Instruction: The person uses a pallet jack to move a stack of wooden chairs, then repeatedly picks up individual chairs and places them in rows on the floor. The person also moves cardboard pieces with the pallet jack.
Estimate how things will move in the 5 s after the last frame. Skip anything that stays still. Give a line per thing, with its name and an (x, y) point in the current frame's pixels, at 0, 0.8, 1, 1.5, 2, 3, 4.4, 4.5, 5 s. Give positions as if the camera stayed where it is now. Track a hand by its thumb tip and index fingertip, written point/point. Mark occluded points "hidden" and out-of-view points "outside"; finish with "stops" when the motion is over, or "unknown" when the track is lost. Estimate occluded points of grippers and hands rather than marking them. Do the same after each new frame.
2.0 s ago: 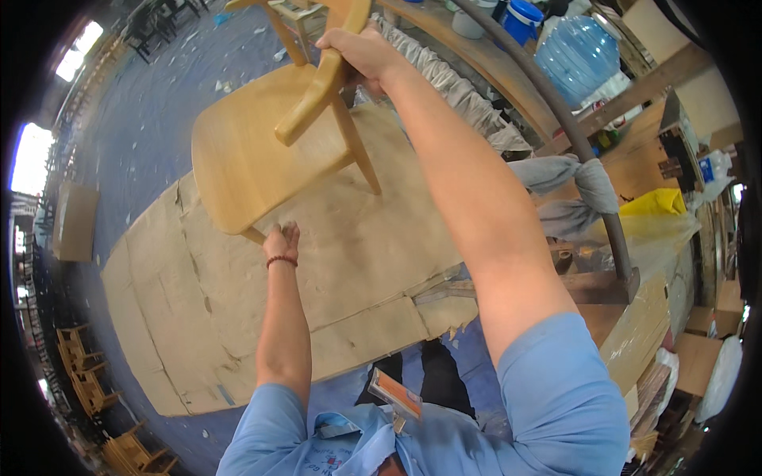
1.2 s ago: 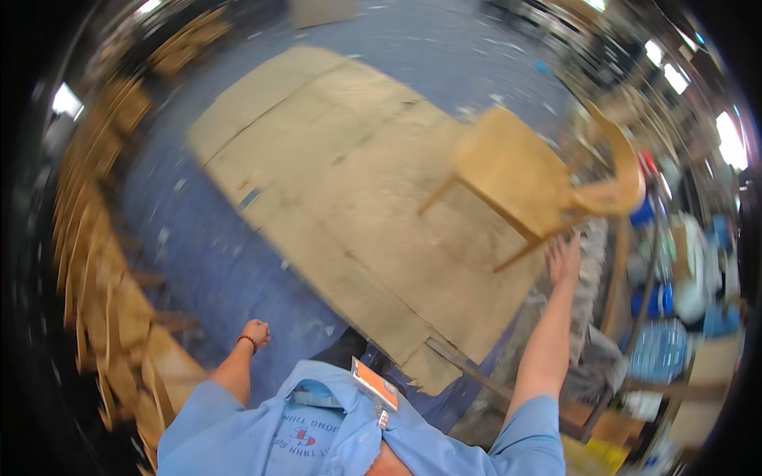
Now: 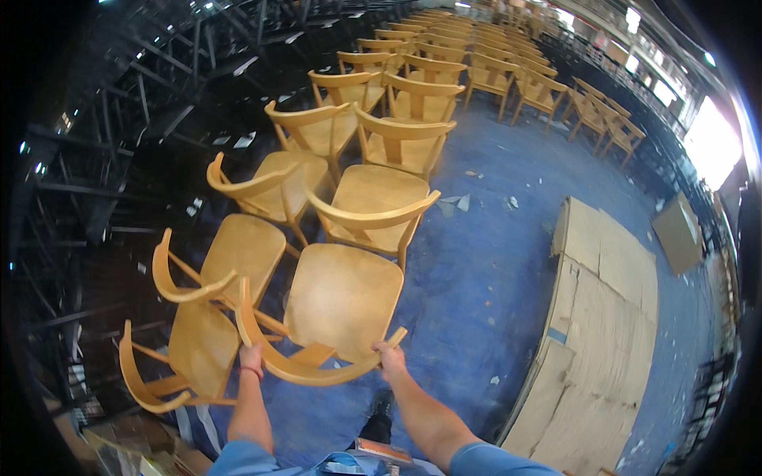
wooden chair with curved back: (339, 309) (534, 401) (612, 419) (662, 426) (654, 427) (658, 425) (651, 428) stops
wooden chair with curved back: (375, 211) (375, 211) (375, 211) (375, 211) (375, 211) (375, 211) (400, 199) (403, 200) (430, 216)
left hand: (260, 344)/(260, 340) (389, 326)/(395, 339) (557, 335)/(555, 352) (666, 417)/(665, 421) (625, 403)/(614, 408) (598, 433)/(589, 428) (393, 229)/(391, 231) (396, 227)/(394, 230) (394, 226)/(385, 219)
right hand: (372, 341)/(376, 340) (581, 403)/(578, 402) (657, 434)/(652, 431) (669, 460)/(662, 465) (655, 462)/(649, 471) unknown

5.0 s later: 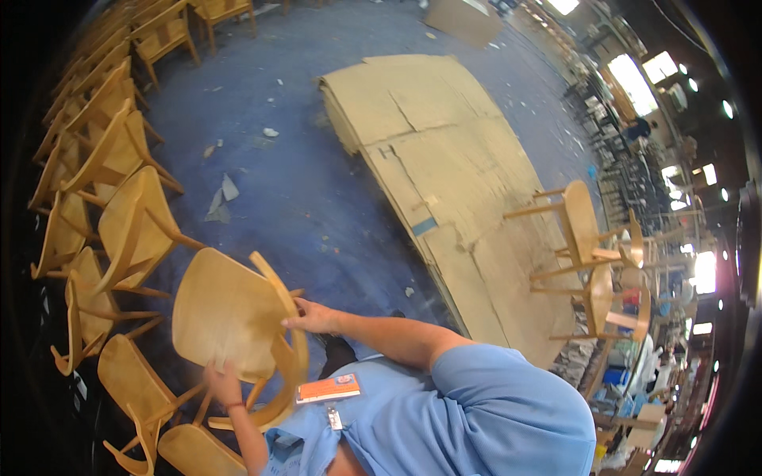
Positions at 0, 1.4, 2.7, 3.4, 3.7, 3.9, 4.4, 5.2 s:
wooden chair with curved back: (232, 319) (527, 125) (545, 144) (539, 134) stops
wooden chair with curved back: (136, 226) (136, 226) (136, 226) (136, 226) (136, 226) (136, 226) (125, 229) (180, 239)
left hand: (226, 361)/(212, 358) (503, 105)/(503, 109) (523, 147)/(519, 153) (285, 163)/(276, 171) (293, 268)/(290, 279) (234, 264)/(235, 271) (155, 244)/(154, 244) (135, 301)/(136, 306)
right hand: (284, 325)/(289, 304) (590, 142)/(583, 145) (593, 168)/(591, 171) (468, 170)/(465, 179) (394, 195)/(389, 194) (430, 212)/(430, 216) (282, 217)/(288, 216) (236, 203)/(241, 199)

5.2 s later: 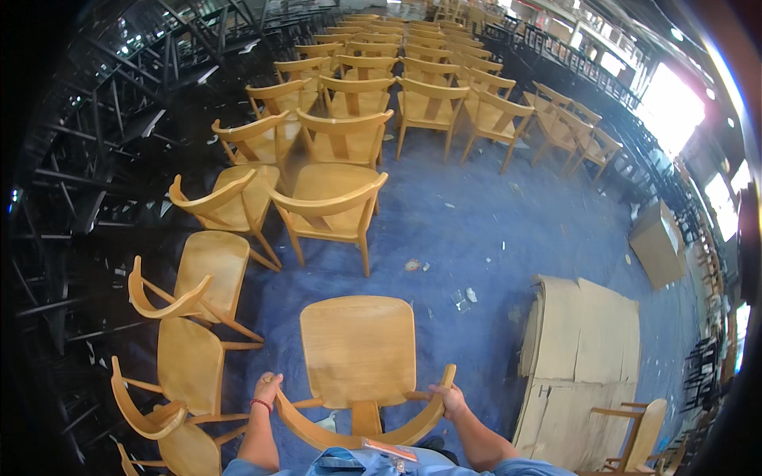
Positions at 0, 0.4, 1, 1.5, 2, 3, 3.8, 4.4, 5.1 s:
wooden chair with curved back: (358, 359) (408, 353) (648, 345) (658, 367) (650, 361) (658, 359) stops
left hand: (277, 371)/(274, 371) (314, 316)/(310, 324) (652, 297)/(650, 300) (659, 349)/(650, 353) (628, 355)/(622, 359) (627, 347)/(625, 344) (536, 410)/(529, 406) (312, 469)/(311, 466) outside
right hand: (433, 387)/(437, 383) (501, 357)/(499, 357) (698, 377)/(692, 373) (677, 390)/(670, 402) (676, 400)/(672, 401) (647, 409)/(645, 416) (587, 469)/(584, 468) outside outside

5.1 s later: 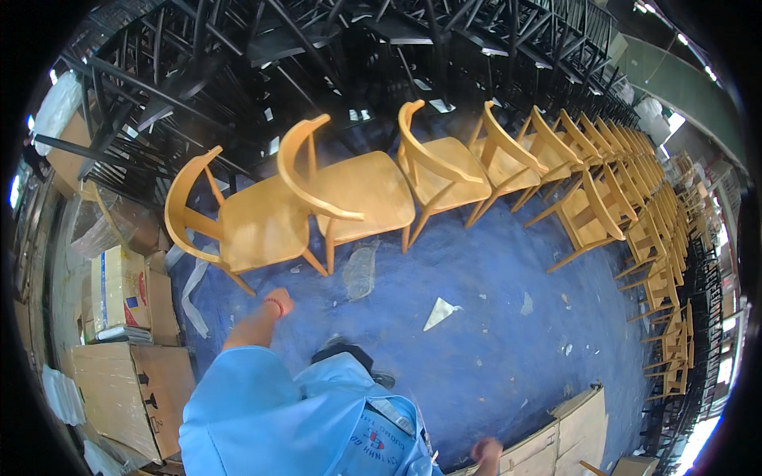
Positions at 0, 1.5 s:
wooden chair with curved back: (252, 224) (290, 346)
left hand: (290, 300)/(283, 298) (205, 312)/(200, 294)
right hand: (483, 433)/(478, 435) (299, 419)/(312, 420)

